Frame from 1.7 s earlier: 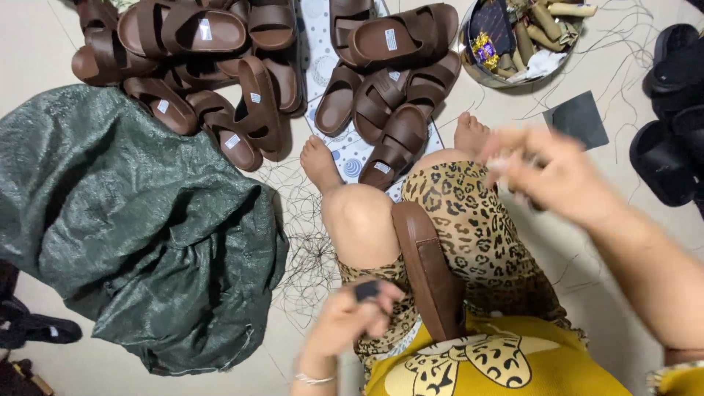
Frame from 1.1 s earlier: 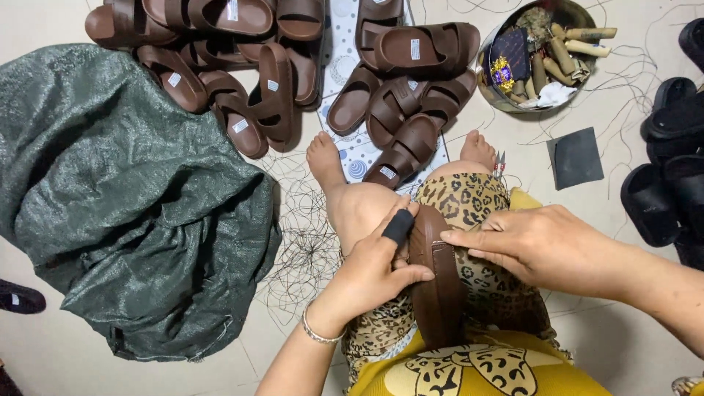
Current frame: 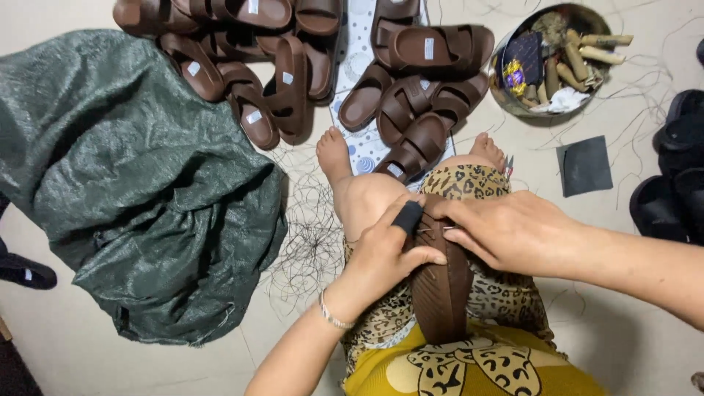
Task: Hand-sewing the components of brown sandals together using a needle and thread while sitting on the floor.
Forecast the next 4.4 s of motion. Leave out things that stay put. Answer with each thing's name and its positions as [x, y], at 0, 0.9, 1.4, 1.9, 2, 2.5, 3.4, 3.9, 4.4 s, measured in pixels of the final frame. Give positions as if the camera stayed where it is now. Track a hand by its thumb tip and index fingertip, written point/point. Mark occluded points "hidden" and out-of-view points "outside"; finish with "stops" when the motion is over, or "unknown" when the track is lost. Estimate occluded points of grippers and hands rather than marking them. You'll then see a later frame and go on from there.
wooden-handled sewing awl: [456, 225] [537, 228] [481, 256] [486, 251] [486, 250] [490, 245] [504, 224] [488, 240] [468, 237]
dark sewing thread: hidden [403, 236] hidden hidden hidden hidden [386, 220] hidden hidden
left hand: [439, 258]/[420, 204] [391, 238]/[383, 205] [382, 231]/[385, 210] [374, 228]/[373, 231] [326, 225]/[324, 228] [426, 278]/[403, 299] [341, 232]/[323, 207] [437, 267]/[429, 205] [414, 270]/[416, 256]
right hand: [452, 235]/[445, 208] [527, 249]/[502, 222] [465, 264]/[469, 267] [499, 176]/[504, 171] [592, 134]/[598, 127] [473, 246]/[457, 212] [521, 233]/[494, 204] [509, 266]/[462, 235] [467, 242]/[457, 217]

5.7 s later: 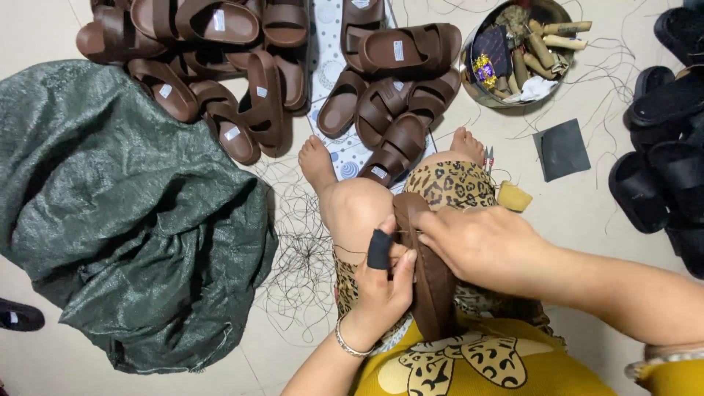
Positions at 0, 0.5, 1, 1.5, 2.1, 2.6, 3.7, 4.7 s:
brown sandal: [427, 270] [442, 267] [442, 267] [442, 267] [432, 269] [431, 260] [434, 266] [427, 264]
wooden-handled sewing awl: hidden [476, 234] [482, 235] [483, 239] [459, 237] [579, 205] hidden [479, 228]
dark sewing thread: [348, 250] [394, 251] [390, 252] [395, 258] hidden hidden hidden [435, 221]
left hand: [410, 251]/[393, 219] [376, 257]/[350, 216] [374, 262]/[360, 228] [375, 267]/[369, 238] [449, 273]/[408, 198] [377, 241]/[367, 220] [428, 258]/[408, 199] [394, 247]/[386, 217]
right hand: [433, 238]/[433, 222] [497, 247]/[471, 228] [512, 252]/[469, 234] [505, 244]/[464, 242] [478, 253]/[443, 237] [588, 208]/[548, 195] [440, 240]/[439, 228] [496, 237]/[463, 220]

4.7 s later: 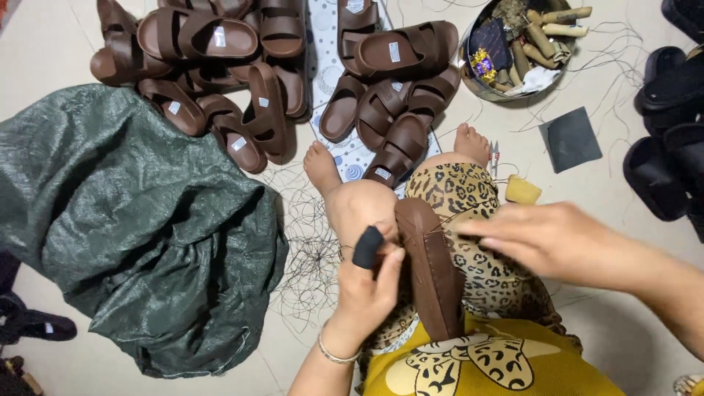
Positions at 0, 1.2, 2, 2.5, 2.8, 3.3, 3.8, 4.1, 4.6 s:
brown sandal: [430, 270] [434, 267] [432, 257] [426, 253] [431, 248] [428, 245] [440, 266] [440, 255] [435, 262]
wooden-handled sewing awl: [484, 231] hidden [452, 225] [468, 216] [476, 213] [469, 215] [472, 238] [483, 227] [556, 209]
dark sewing thread: [438, 225] [358, 252] [343, 247] [343, 251] [342, 253] [340, 252] [357, 246] [363, 239] [444, 226]
left hand: [397, 252]/[387, 223] [419, 255]/[403, 229] [401, 251]/[392, 205] [400, 250]/[391, 207] [402, 253]/[398, 214] [444, 264]/[406, 204] [429, 261]/[411, 216] [465, 260]/[418, 203] [410, 249]/[398, 223]
right hand: [502, 240]/[468, 224] [455, 248]/[449, 232] [458, 234]/[446, 215] [488, 223]/[453, 217] [488, 213]/[457, 220] [478, 236]/[443, 214] [501, 253]/[452, 228] [498, 257]/[460, 227] [540, 225]/[508, 189]

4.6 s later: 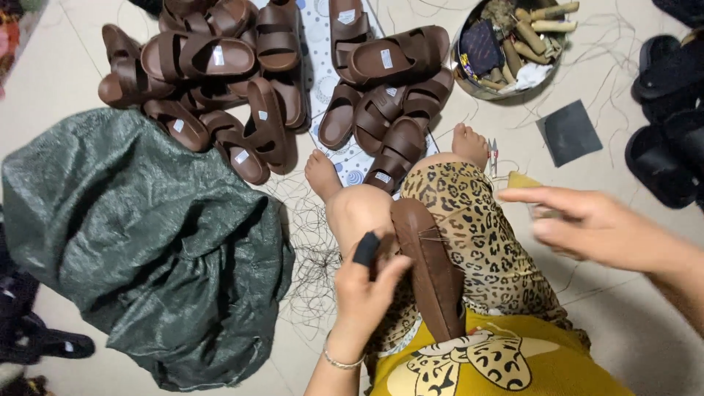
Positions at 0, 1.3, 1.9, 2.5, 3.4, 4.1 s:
wooden-handled sewing awl: [544, 211] [459, 231] [461, 217] [459, 234] [425, 237] [494, 229]
dark sewing thread: [433, 235] [438, 213] [428, 238] [422, 235] hidden [436, 238]
left hand: [402, 261]/[388, 235] [396, 258]/[387, 250] [385, 262]/[384, 272] [391, 260]/[371, 218] [419, 265]/[389, 227] [400, 257]/[392, 228]
right hand: [530, 228]/[497, 194] [440, 243]/[445, 253] [443, 223]/[445, 235] [471, 251]/[441, 236] [427, 243]/[420, 233] [525, 239]/[484, 214]

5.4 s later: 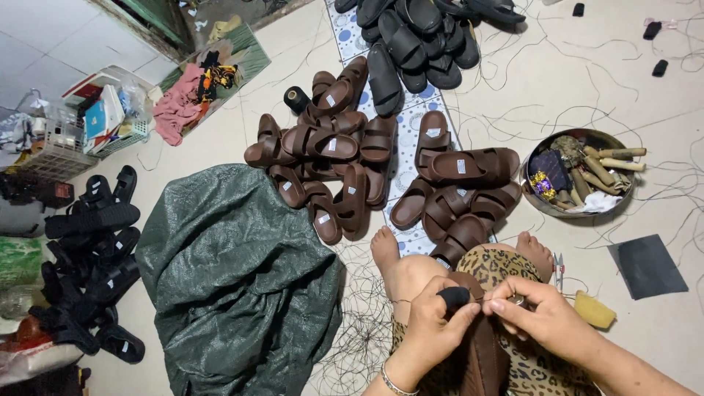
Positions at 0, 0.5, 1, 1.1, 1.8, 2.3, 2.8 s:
wooden-handled sewing awl: [519, 304] [515, 296] hidden hidden hidden [542, 326] [528, 321]
dark sewing thread: [480, 300] [406, 305] [404, 306] [404, 308] [420, 291] [433, 277] [444, 285]
left hand: [473, 309]/[468, 308] [478, 309]/[473, 309] [475, 303]/[472, 304] [473, 304]/[471, 298] [468, 349]/[480, 350] [417, 279]/[422, 255] [396, 215]/[410, 219]
right hand: [494, 307]/[492, 315] [501, 308]/[490, 297] [501, 301]/[495, 284] [500, 299]/[501, 291] [529, 292]/[519, 265] [517, 329]/[511, 330] [502, 306]/[499, 336]

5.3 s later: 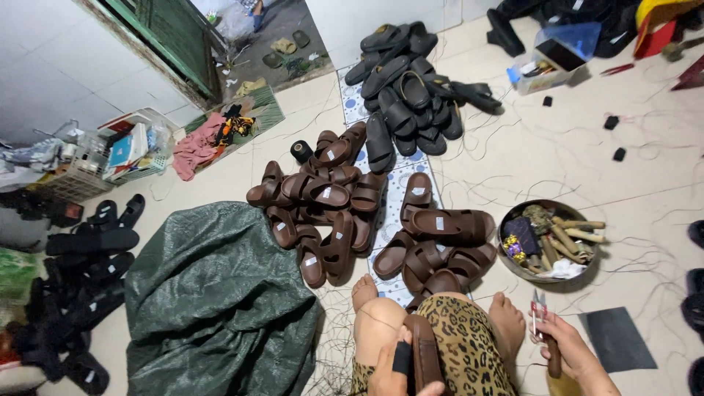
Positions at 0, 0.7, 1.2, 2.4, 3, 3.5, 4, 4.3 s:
brown sandal: [424, 354] [448, 379] [446, 391] [443, 385] [443, 385] [443, 385] [443, 385] [431, 367]
wooden-handled sewing awl: [553, 358] [554, 374] [505, 357] [502, 340] [503, 338] [528, 337] hidden hidden
red-handled thread snips: [538, 314] [546, 317] [486, 341] [471, 324] [472, 318] [441, 329] [498, 283] [460, 360]
dark sewing thread: [380, 319] hidden hidden [403, 317] [405, 310] [402, 317] [396, 303] [396, 303]
left hand: [439, 384]/[408, 335] [354, 351]/[350, 352] [461, 349]/[437, 334] [421, 376]/[420, 386] [424, 365]/[406, 389] [338, 340]/[350, 347] [359, 360]/[371, 361] outside/[414, 364]
right hand: [539, 323]/[531, 312] [543, 328]/[534, 312] [501, 346]/[486, 331] [472, 332]/[473, 317] [472, 327]/[474, 311] [446, 333]/[456, 320] [491, 305]/[489, 288] [454, 372]/[445, 360]

